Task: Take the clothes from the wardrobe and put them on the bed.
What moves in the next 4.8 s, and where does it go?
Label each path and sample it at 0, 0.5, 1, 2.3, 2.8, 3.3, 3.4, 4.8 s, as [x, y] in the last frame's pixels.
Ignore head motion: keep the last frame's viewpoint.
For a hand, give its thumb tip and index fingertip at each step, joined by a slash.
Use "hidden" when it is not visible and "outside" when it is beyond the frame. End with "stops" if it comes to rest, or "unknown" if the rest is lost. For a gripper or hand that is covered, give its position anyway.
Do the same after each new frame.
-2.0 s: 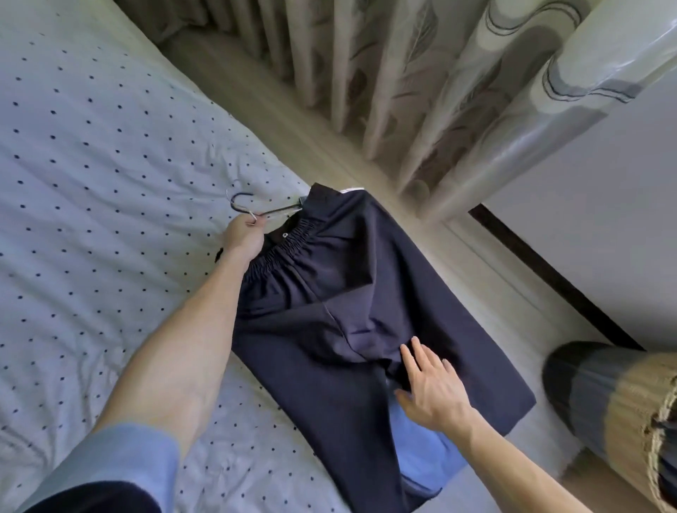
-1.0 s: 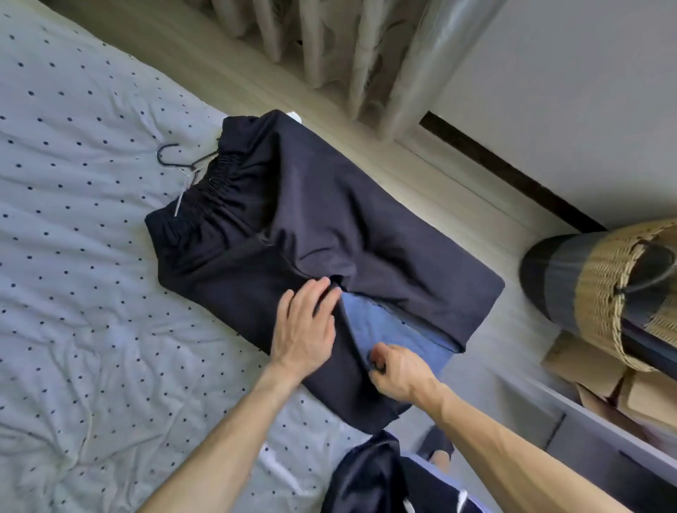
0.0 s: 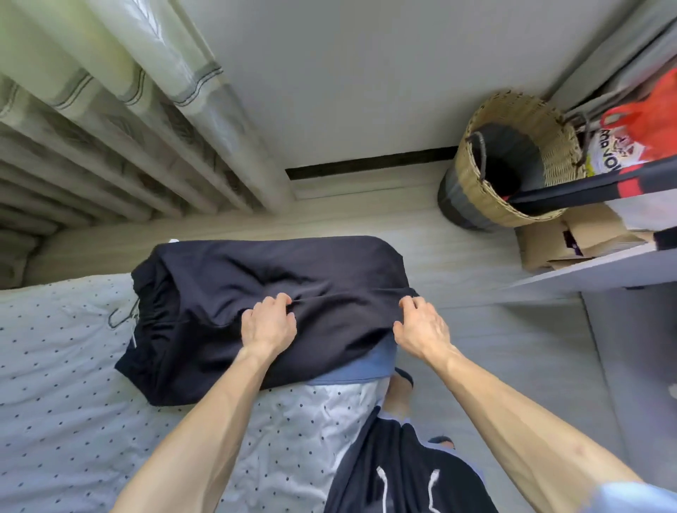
black trousers on a hanger: [270, 301] [272, 405] stops
left hand: [287, 313]/[285, 302] [493, 385]/[489, 356] outside unknown
right hand: [401, 321]/[404, 309] outside/[671, 414] unknown

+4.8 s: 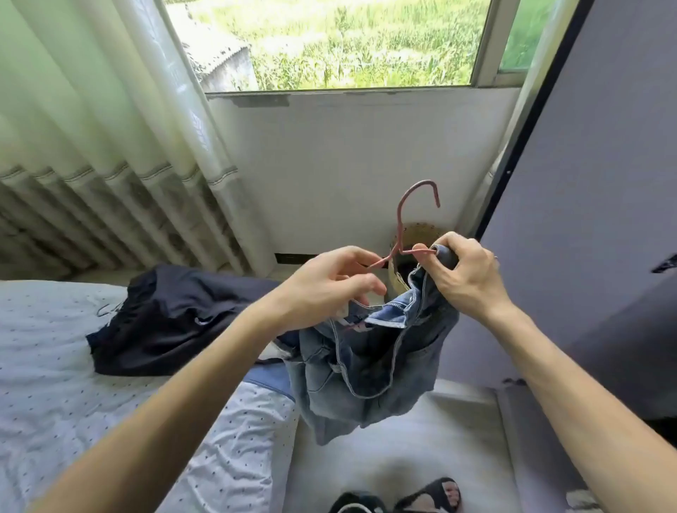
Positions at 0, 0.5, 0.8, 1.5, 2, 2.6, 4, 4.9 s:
light blue jeans on a hanger: [365, 365] [305, 345] [281, 309] [234, 278] [195, 295] [213, 331] [220, 323] [220, 323]
left hand: [377, 282]/[387, 268] [297, 217]/[309, 213] [236, 160]/[250, 154] [129, 153]/[129, 152] [73, 222]/[77, 229] [95, 306]/[97, 299] [247, 274]/[252, 267] outside
right hand: [416, 249]/[431, 259] [322, 215]/[336, 212] [262, 161]/[277, 161] [152, 150]/[163, 149] [184, 256]/[184, 240] [204, 307]/[201, 298] [263, 247]/[261, 242] outside

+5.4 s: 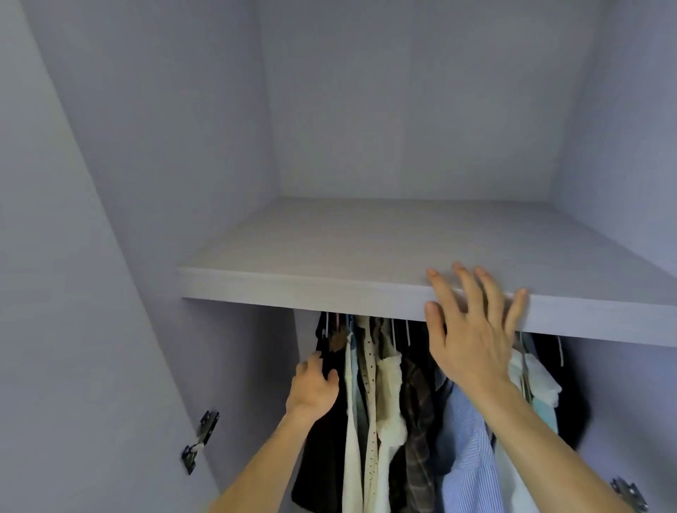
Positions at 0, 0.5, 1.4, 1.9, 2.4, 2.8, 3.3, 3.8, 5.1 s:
black butterfly T-shirt on a hanger: [317, 455] [313, 443] [270, 446] outside outside hidden hidden hidden hidden
left hand: [335, 367]/[319, 349] [323, 344]/[318, 335] [263, 358]/[265, 343] outside outside unknown
right hand: [436, 300]/[441, 266] [435, 296]/[442, 265] [379, 340]/[392, 301] [200, 456]/[207, 424] outside unknown

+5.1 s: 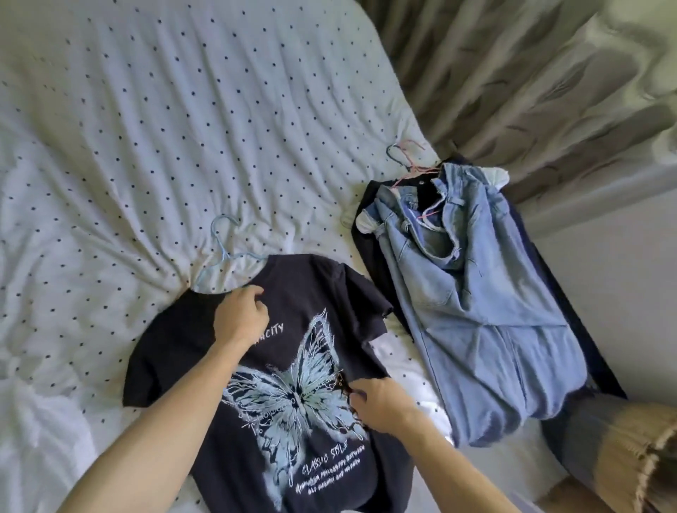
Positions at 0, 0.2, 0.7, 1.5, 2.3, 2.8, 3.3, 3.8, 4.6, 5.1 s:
black butterfly T-shirt on a hanger: [286, 397] [303, 412] [312, 451] stops
left hand: [256, 302]/[259, 289] [344, 348]/[352, 337] outside unknown
right hand: [356, 389]/[351, 386] [430, 409]/[418, 397] outside unknown

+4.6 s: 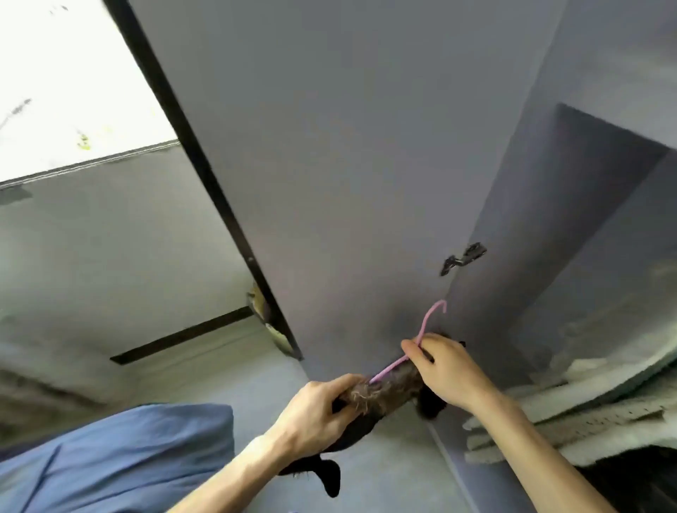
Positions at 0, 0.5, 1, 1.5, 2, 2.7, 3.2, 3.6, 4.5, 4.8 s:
black fur-trimmed top on a hanger: [376, 407] outside outside outside outside outside outside outside outside outside
left hand: [356, 405]/[369, 382] outside outside unknown
right hand: [404, 340]/[409, 364] outside outside outside outside outside outside outside outside outside

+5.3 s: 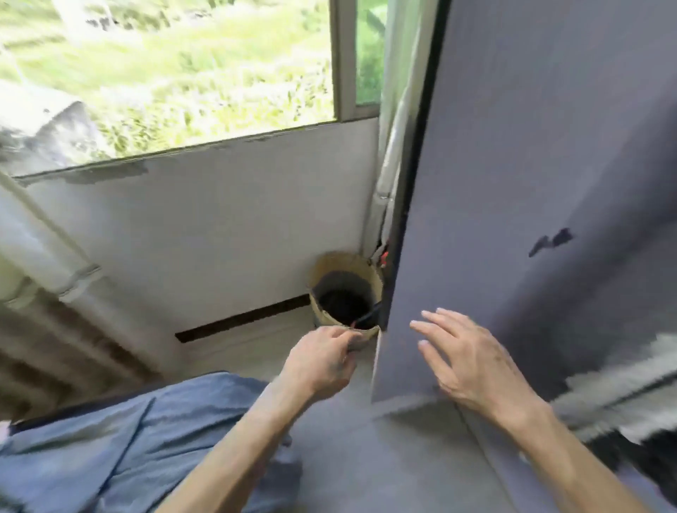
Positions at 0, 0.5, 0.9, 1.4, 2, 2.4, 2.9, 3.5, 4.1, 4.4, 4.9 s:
cream long-sleeve top on a blue hanger: hidden [669, 356] [669, 356] [669, 356] [660, 334] [658, 309] [598, 313] [387, 399] outside outside outside
left hand: [356, 349]/[363, 331] [557, 303]/[585, 290] outside outside outside outside [624, 265]/[647, 255] [357, 424]/[366, 404] outside outside unknown
right hand: [425, 342]/[414, 326] outside outside outside outside outside outside [399, 342]/[410, 355] outside outside outside

